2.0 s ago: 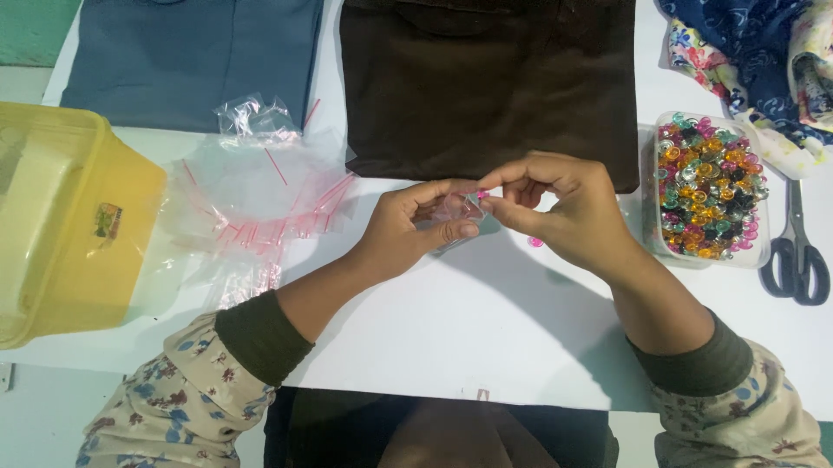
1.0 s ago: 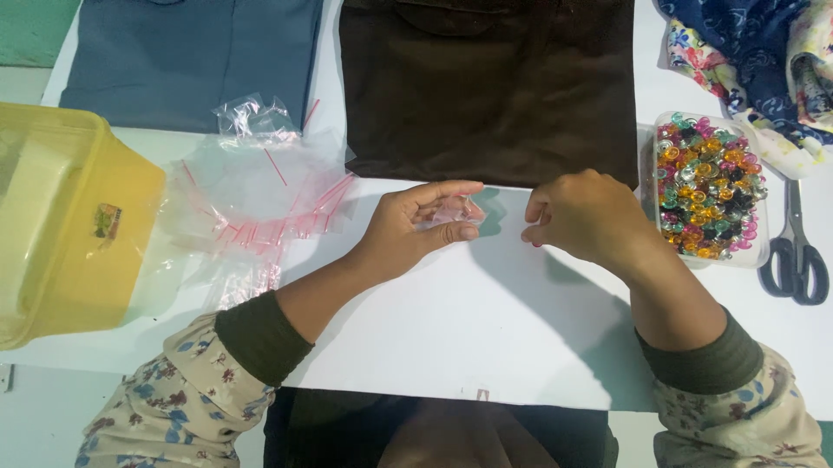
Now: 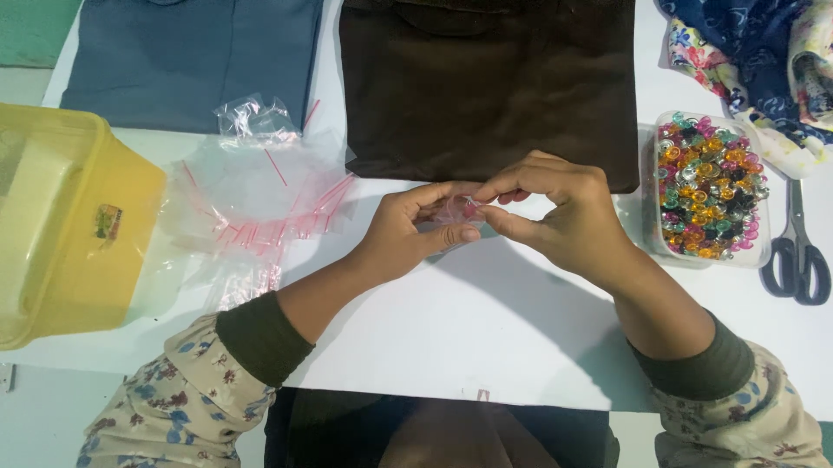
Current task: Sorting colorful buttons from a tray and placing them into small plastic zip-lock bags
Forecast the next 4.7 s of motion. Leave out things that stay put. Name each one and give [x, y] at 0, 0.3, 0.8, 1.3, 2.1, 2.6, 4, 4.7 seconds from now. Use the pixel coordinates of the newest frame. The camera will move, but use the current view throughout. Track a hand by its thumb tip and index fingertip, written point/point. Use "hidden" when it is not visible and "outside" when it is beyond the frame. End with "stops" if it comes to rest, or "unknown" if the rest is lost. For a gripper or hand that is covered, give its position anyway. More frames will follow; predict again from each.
small clear zip-lock bag: [456, 214] [458, 213] [456, 212] [456, 212] [457, 218] [467, 236] [446, 237] [199, 282]
left hand: [482, 234]/[482, 188] [479, 235]/[479, 190] [480, 233]/[480, 187] [478, 232]/[480, 188] [475, 227]/[480, 191] [477, 234]/[484, 202] [456, 195]/[458, 198] [91, 291]/[93, 281]
right hand: [479, 212]/[477, 197] [488, 205]/[488, 192] [534, 249]/[546, 239] [537, 236]/[536, 227] [484, 202]/[469, 193] [477, 218]/[480, 208] [465, 211]/[465, 195] [171, 279]/[179, 281]

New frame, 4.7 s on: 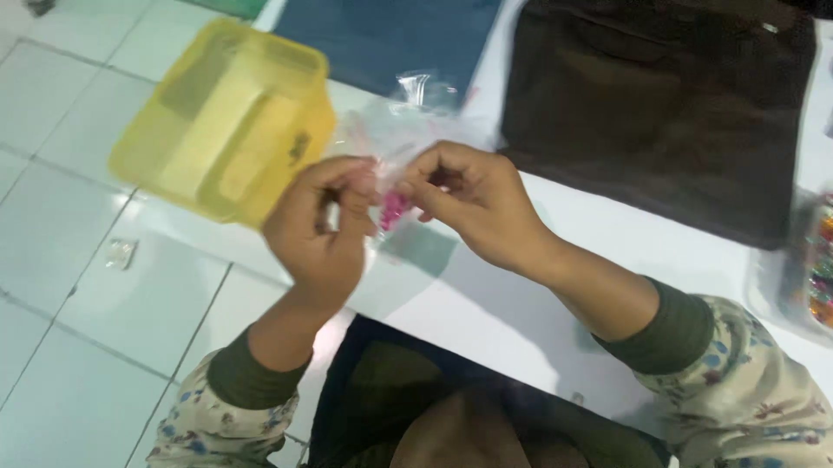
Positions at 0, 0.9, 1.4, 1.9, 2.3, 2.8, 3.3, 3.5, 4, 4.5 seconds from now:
small clear zip-lock bag: [393, 202] [271, 191] [281, 197] [277, 191] [277, 191] [277, 191] hidden hidden hidden hidden
left hand: [366, 174]/[367, 167] [156, 173]/[167, 188] [193, 166]/[205, 165] [176, 121]/[196, 104] [457, 159]/[464, 141] [698, 232]/[741, 243] outside outside outside outside
right hand: [402, 187]/[402, 191] [252, 172]/[272, 178] [268, 193]/[271, 176] [243, 109]/[246, 115] [490, 161]/[501, 159] [821, 233]/[826, 217] outside outside outside outside

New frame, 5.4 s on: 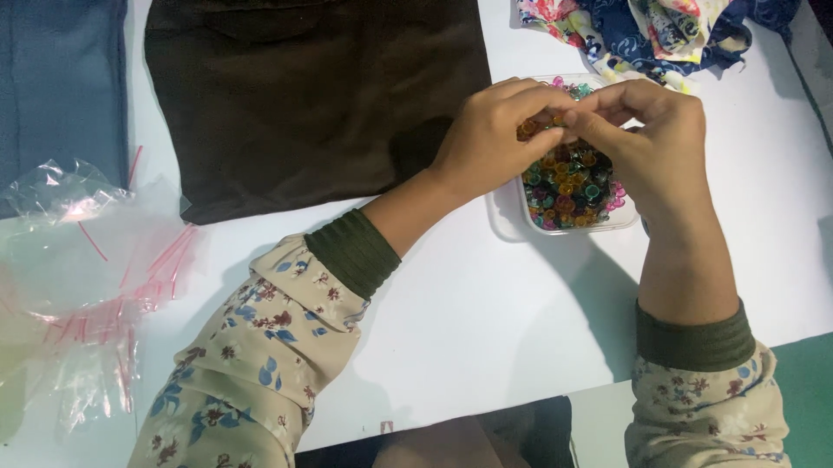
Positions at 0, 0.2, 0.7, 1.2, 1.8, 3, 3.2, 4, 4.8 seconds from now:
pink button: hidden hidden [545, 142] [538, 152] [543, 158] [535, 170] [514, 185] [334, 224] [339, 224]
pink button: hidden hidden hidden hidden hidden hidden [553, 155] [365, 216] [363, 216]
left hand: [559, 126]/[570, 105] [564, 130]/[565, 118] [547, 145]/[554, 136] [540, 154]/[551, 145] [538, 158]/[551, 153] [540, 172]/[547, 163] [513, 186]/[524, 177] [340, 230]/[340, 220] [344, 232]/[341, 211]
right hand: [564, 111]/[572, 115] [569, 119]/[569, 122] [564, 190]/[553, 181] [560, 193]/[543, 182] [559, 199]/[542, 184] [562, 189]/[561, 179] [551, 162]/[554, 153] [364, 225]/[368, 212] [367, 227]/[365, 209]

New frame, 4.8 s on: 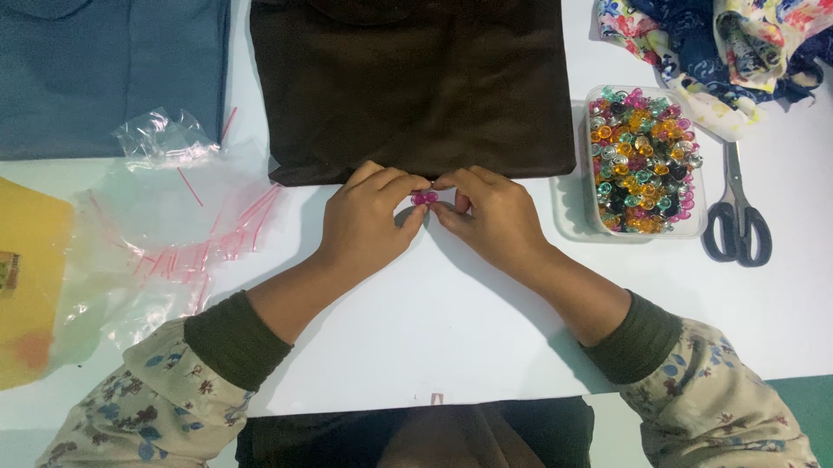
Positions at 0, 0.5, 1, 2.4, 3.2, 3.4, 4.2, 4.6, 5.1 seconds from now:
pink button: hidden hidden hidden [606, 149] [420, 212] [410, 212] [417, 210] stops
pink button: hidden hidden hidden [650, 137] [449, 208] [437, 209] stops
left hand: [421, 207]/[424, 186] [443, 198]/[450, 179] [588, 190]/[598, 179] [611, 156]/[607, 151] [422, 218]/[422, 209] [413, 218]/[411, 210] [418, 219]/[415, 215] [490, 219]/[490, 215] [622, 180]/[635, 171]
right hand: [439, 207]/[440, 189] [467, 198]/[471, 185] [659, 146]/[646, 153] [658, 145]/[662, 134] [455, 214]/[453, 205] [444, 213]/[443, 204] [443, 214]/[442, 206] [524, 163]/[527, 154] [686, 157]/[680, 150]

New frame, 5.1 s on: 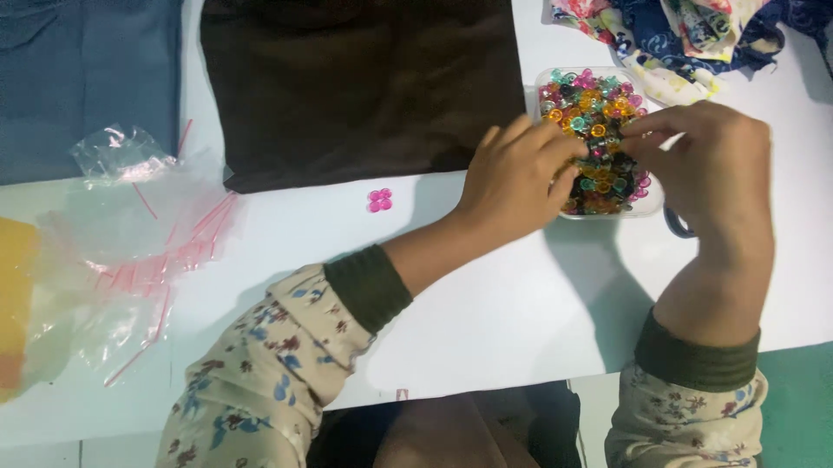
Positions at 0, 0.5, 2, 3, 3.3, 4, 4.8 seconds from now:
pink button: hidden hidden [554, 99] [389, 200] [378, 221] stops
pink button: hidden [585, 160] [587, 160] [422, 215] [400, 220] [392, 218] [389, 218]
left hand: [569, 166]/[580, 155] [549, 128]/[543, 119] [554, 134]/[543, 132] [387, 206]/[381, 204] [371, 226]/[365, 223] [369, 237]/[366, 233] [548, 156]/[555, 150]
right hand: [635, 137]/[628, 131] [606, 164]/[600, 158] [596, 169]/[588, 160] [423, 217]/[420, 207] [401, 225]/[399, 215] [405, 223]/[401, 217] [668, 93]/[652, 71]

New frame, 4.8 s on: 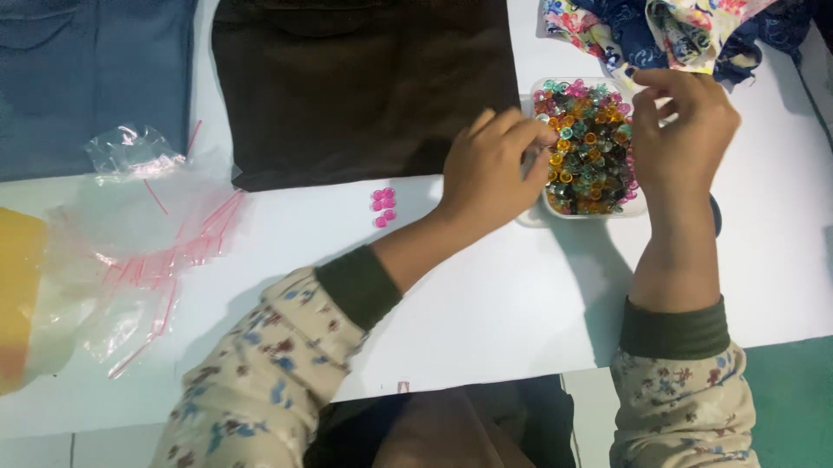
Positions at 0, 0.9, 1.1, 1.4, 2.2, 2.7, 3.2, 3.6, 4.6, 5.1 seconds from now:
pink button: hidden hidden hidden hidden hidden hidden hidden hidden [576, 82] [388, 209]
pink button: hidden hidden hidden hidden hidden [631, 98] [631, 98] [629, 99] [617, 91] [416, 211]
left hand: [540, 154]/[546, 147] [572, 114]/[587, 88] [570, 112]/[588, 96] [566, 108]/[587, 85] [568, 131]/[580, 111] [590, 125]/[599, 101] [584, 116]/[589, 120] [552, 88]/[569, 83] [572, 84]/[562, 86] [382, 210]/[371, 208]
right hand: [651, 97]/[636, 77] [584, 112]/[584, 96] [585, 114]/[585, 98] [588, 107]/[592, 90] [593, 121]/[594, 108] [631, 110]/[627, 94] [631, 110]/[630, 91] [623, 108]/[626, 91] [618, 105]/[616, 84] [411, 211]/[410, 203]

